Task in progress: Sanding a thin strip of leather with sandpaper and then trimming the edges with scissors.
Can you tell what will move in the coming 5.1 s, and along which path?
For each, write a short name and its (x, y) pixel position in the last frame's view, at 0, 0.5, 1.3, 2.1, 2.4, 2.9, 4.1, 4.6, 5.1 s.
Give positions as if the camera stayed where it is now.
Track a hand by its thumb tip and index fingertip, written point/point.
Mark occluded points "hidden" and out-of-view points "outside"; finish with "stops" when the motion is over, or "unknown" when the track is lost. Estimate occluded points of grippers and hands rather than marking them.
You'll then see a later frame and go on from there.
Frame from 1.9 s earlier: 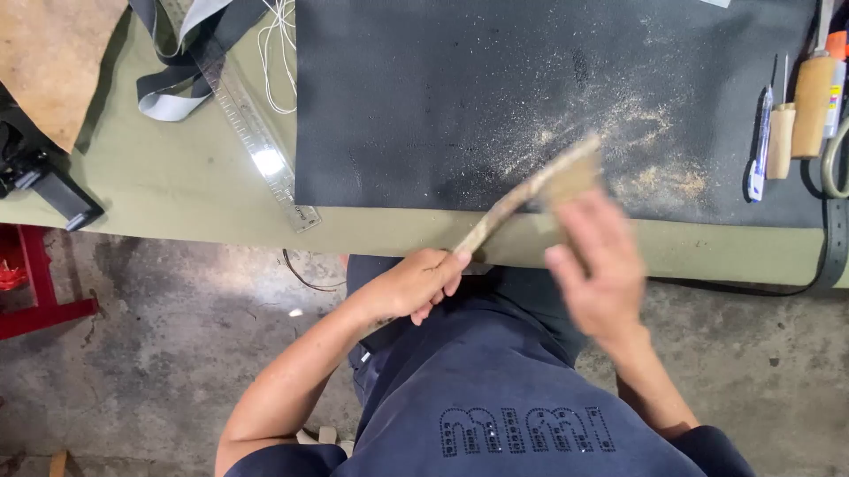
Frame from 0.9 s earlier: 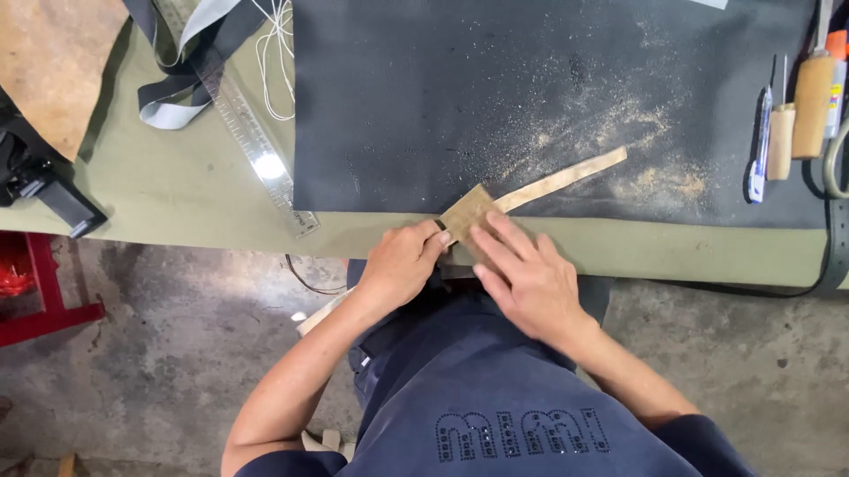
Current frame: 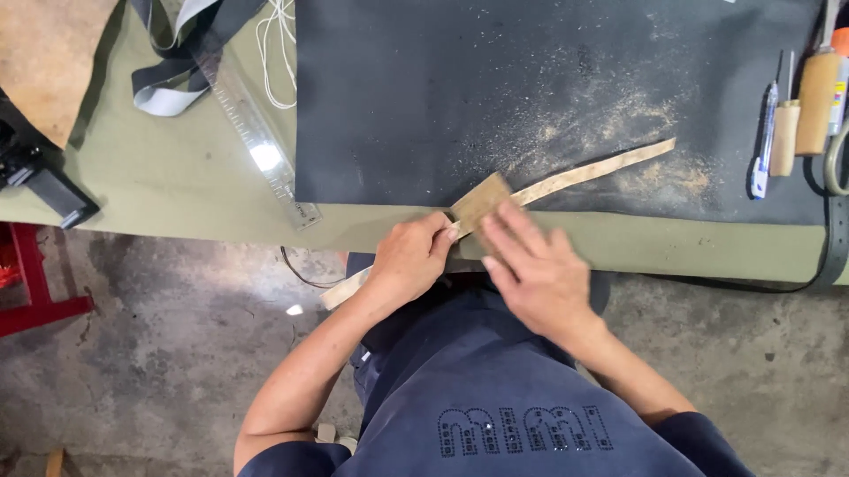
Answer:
thin tan leather strip: (515, 200) (507, 204) (504, 206) (497, 212) (503, 209) (502, 209) (470, 210) (473, 213) (467, 227)
brown sandpaper block: (486, 205) (554, 172) (544, 180) (521, 187) (539, 187) (533, 182) (603, 157) (548, 163) (491, 194)
left hand: (452, 232)/(452, 242) (465, 223)/(464, 232) (467, 225)/(462, 234) (467, 224)/(462, 234) (468, 225)/(462, 235) (469, 225)/(463, 234) (423, 237)/(433, 234) (426, 240)/(435, 238) (426, 245)/(433, 244)
right hand: (488, 263)/(485, 227) (544, 219)/(545, 184) (533, 226)/(541, 191) (514, 242)/(513, 212) (529, 233)/(534, 200) (525, 232)/(523, 203) (585, 205)/(595, 166) (533, 221)/(528, 184) (491, 257)/(477, 221)

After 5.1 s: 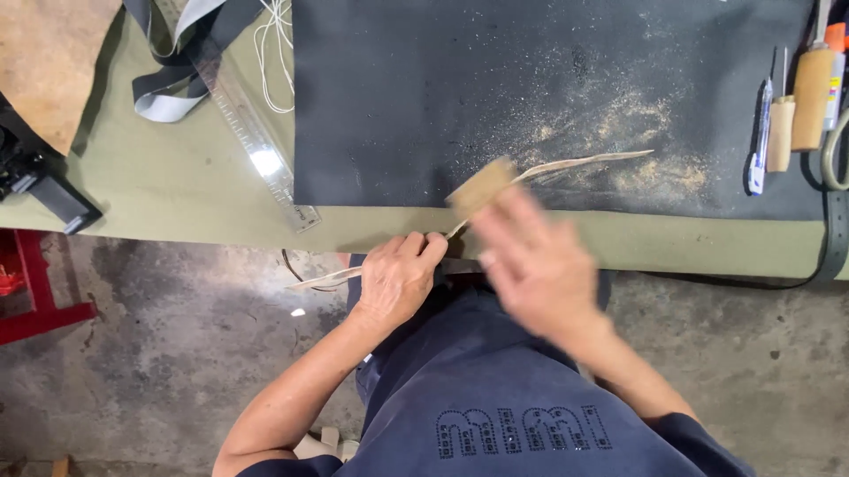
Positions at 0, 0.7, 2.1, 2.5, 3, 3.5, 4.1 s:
thin tan leather strip: (462, 225) (457, 239) (464, 237) (453, 244) stops
brown sandpaper block: (484, 192) (586, 159) (551, 176) (532, 183) (532, 192) (584, 173) (544, 190)
left hand: (421, 245)/(429, 244) (409, 258)/(415, 256) (459, 240)/(455, 244) (444, 250)/(443, 251) stops
right hand: (486, 255)/(471, 219) (574, 208)/(578, 174) (544, 230)/(541, 198) (529, 238)/(527, 205) (526, 241)/(526, 212) (573, 217)/(580, 189) (537, 237)/(540, 209)

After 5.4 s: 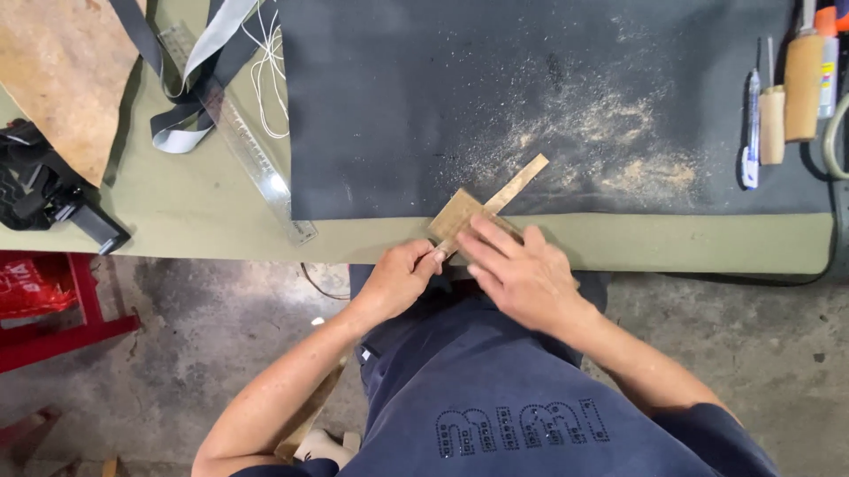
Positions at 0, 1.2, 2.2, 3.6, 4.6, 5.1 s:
thin tan leather strip: (443, 249) (438, 251) (431, 254) (466, 235) (481, 222) (488, 219)
brown sandpaper block: (462, 220) (498, 193) (554, 182) (528, 184) (503, 195) (552, 175)
left hand: (437, 255)/(440, 269) (427, 259)/(428, 275) (417, 261)/(420, 275) (459, 242)/(460, 248) (474, 232)/(467, 240) (476, 233)/(469, 236)
right hand: (474, 268)/(462, 236) (504, 241)/(498, 213) (550, 231)/(548, 201) (521, 234)/(517, 205) (502, 248)/(495, 218) (545, 221)/(543, 189)

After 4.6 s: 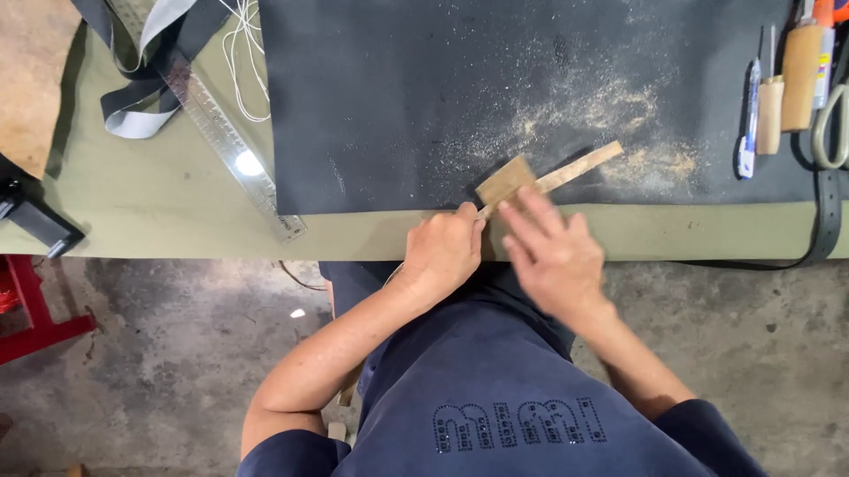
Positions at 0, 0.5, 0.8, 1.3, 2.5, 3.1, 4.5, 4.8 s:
thin tan leather strip: (483, 213) (491, 211) (494, 211) (496, 210) (497, 209) (462, 256) (457, 234) (456, 232)
brown sandpaper block: (508, 186) (560, 164) (554, 168) (601, 162) (621, 161) (584, 162) (497, 190) (481, 208)
left hand: (477, 224)/(468, 232) (479, 225)/(471, 229) (479, 223)/(473, 228) (477, 226)/(470, 230) (478, 226)/(469, 229) (451, 261)/(454, 279) (445, 242)/(450, 263) (445, 237)/(451, 259)
right hand: (506, 241)/(500, 210) (551, 213)/(551, 179) (545, 216)/(540, 189) (584, 209)/(591, 177) (600, 203)/(608, 175) (567, 205)/(572, 175) (501, 246)/(487, 216) (492, 258)/(484, 226)

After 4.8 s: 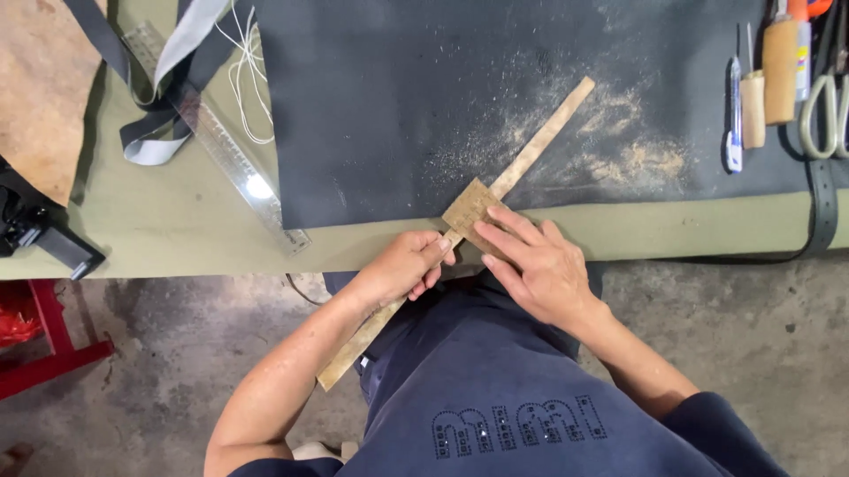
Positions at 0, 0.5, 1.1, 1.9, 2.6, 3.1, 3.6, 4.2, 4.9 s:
thin tan leather strip: (454, 237) (468, 250) (505, 225) (548, 194) (542, 189) (562, 185) (553, 185) (554, 185) (568, 173)
brown sandpaper block: (475, 212) (528, 184) (526, 190) (516, 204) (594, 154) (524, 184) (514, 190) (591, 162) (507, 202)
left hand: (443, 242)/(450, 264) (453, 259)/(460, 281) (488, 239)/(492, 256) (481, 236)/(474, 250) (460, 247)/(464, 245) (456, 249)/(460, 241) (455, 251)/(460, 241) (454, 253)/(457, 243) (473, 239)/(455, 243)
right hand: (488, 259)/(479, 229) (525, 235)/(524, 207) (529, 237)/(520, 205) (517, 256)/(513, 224) (582, 205)/(585, 175) (519, 242)/(508, 207) (516, 247)/(504, 212) (578, 209)/(584, 174) (509, 253)/(507, 220)

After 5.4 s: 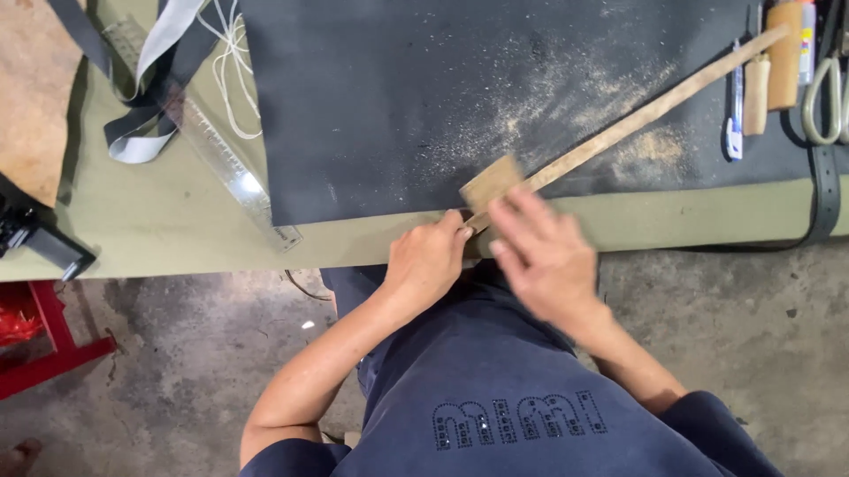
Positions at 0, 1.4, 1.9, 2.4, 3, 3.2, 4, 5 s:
thin tan leather strip: (590, 148) (610, 111) (601, 116) (611, 122) (623, 114) (614, 116) (661, 97) (644, 102)
brown sandpaper block: (495, 188) (562, 151) (507, 177) (509, 177) (566, 150) (492, 194) (549, 156) (515, 181)
left hand: (466, 230)/(457, 239) (464, 212)/(462, 230) (463, 212)/(461, 230) (466, 217)/(460, 234) (466, 215)/(458, 235) (462, 214)/(452, 236) (471, 214)/(465, 232) (486, 212)/(483, 231)
right hand: (495, 244)/(488, 209) (555, 198)/(558, 168) (506, 230)/(501, 199) (513, 231)/(504, 201) (556, 195)/(558, 163) (493, 247)/(489, 213) (545, 207)/(543, 177) (517, 232)/(509, 203)

